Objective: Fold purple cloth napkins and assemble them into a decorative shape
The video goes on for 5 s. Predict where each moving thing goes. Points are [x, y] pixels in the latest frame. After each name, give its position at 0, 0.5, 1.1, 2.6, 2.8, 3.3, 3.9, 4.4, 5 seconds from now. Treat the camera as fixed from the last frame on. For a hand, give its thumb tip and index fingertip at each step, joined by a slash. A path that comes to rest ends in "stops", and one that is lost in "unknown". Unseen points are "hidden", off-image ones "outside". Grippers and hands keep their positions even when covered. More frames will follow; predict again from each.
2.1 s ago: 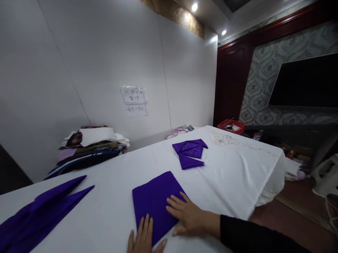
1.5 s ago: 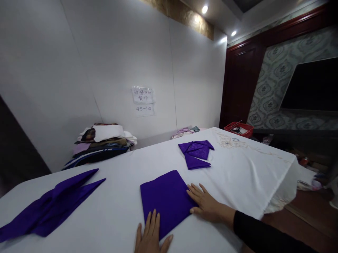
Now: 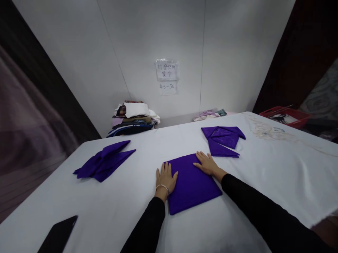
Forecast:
purple cloth napkin: [191, 182] [191, 179] [188, 179] [186, 182] [190, 181] [192, 180] [182, 188] [191, 183] [190, 181]
left hand: [176, 172]/[170, 164] [176, 176]/[172, 168] [189, 195]/[179, 180] [196, 230]/[185, 199] [196, 228]/[186, 199] [179, 213]/[185, 202] [166, 195]/[168, 186] [177, 210]/[182, 200] [198, 203]/[203, 198]
right hand: [194, 163]/[196, 154] [176, 203]/[176, 182] [203, 190]/[202, 174] [164, 155]/[163, 152] [183, 158]/[181, 155] [193, 161]/[192, 159] [202, 181]/[198, 165] [214, 200]/[206, 181] [221, 198]/[212, 184]

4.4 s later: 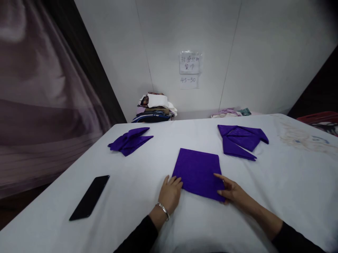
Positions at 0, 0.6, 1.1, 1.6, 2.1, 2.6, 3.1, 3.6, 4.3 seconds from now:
purple cloth napkin: [198, 172] [197, 169] [193, 167] [191, 166] stops
left hand: [182, 190]/[188, 185] [202, 190]/[207, 187] [190, 179]/[184, 167] [174, 177]/[171, 168] [171, 178]/[170, 170] [170, 178]/[170, 170] [197, 168]/[191, 158] stops
right hand: [218, 191]/[213, 174] [225, 191]/[218, 176] [201, 164]/[198, 162] [194, 157]/[193, 150] [193, 156]/[192, 150] [192, 156]/[192, 150] [191, 155]/[192, 149] [193, 161]/[192, 151] [193, 162]/[191, 152]

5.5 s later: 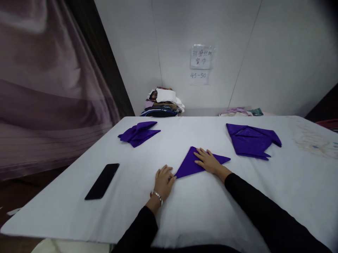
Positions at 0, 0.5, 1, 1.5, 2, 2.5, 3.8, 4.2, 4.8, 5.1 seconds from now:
purple cloth napkin: [196, 162] [196, 163] [195, 160] [198, 160] [198, 159] [198, 163] [203, 178] stops
left hand: [174, 178]/[174, 180] [178, 174]/[179, 173] [199, 170]/[192, 157] [199, 172]/[192, 157] [187, 176]/[194, 163] [185, 183]/[193, 180] [188, 175]/[189, 168] [186, 174]/[186, 167] [183, 175]/[185, 169] [181, 175]/[184, 170]

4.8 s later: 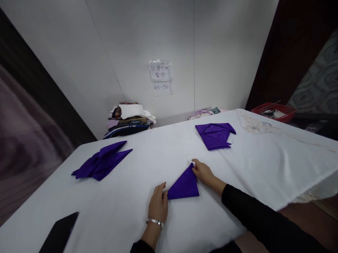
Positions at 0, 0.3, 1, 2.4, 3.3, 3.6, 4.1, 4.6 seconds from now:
left hand: [166, 192]/[167, 183] [164, 193]/[166, 185] [190, 189]/[184, 175] [173, 197]/[165, 183] [166, 209]/[156, 195] [188, 198]/[176, 182] [201, 199]/[187, 179] [188, 194]/[184, 177]

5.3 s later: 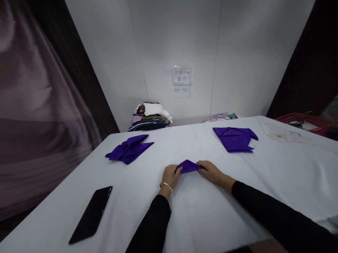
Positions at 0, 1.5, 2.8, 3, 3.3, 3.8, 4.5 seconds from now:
purple cloth napkin: [188, 167] [175, 164] stops
left hand: [180, 167]/[181, 168] [180, 175]/[176, 163] [170, 169]/[168, 163] [182, 171]/[176, 162] [181, 172]/[176, 162] unknown
right hand: [199, 169]/[195, 166] [175, 168]/[176, 158] [175, 169]/[176, 159] [177, 167]/[177, 158] [188, 171]/[187, 160] [194, 167]/[192, 159] [196, 167]/[193, 162]

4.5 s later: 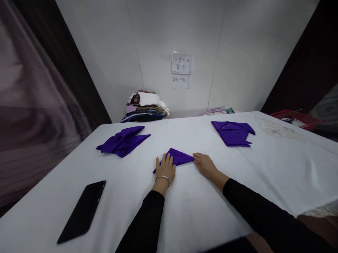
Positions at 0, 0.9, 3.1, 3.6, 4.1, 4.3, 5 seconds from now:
right hand: [195, 161]/[191, 156] [176, 167]/[175, 153] [183, 165]/[183, 151] unknown

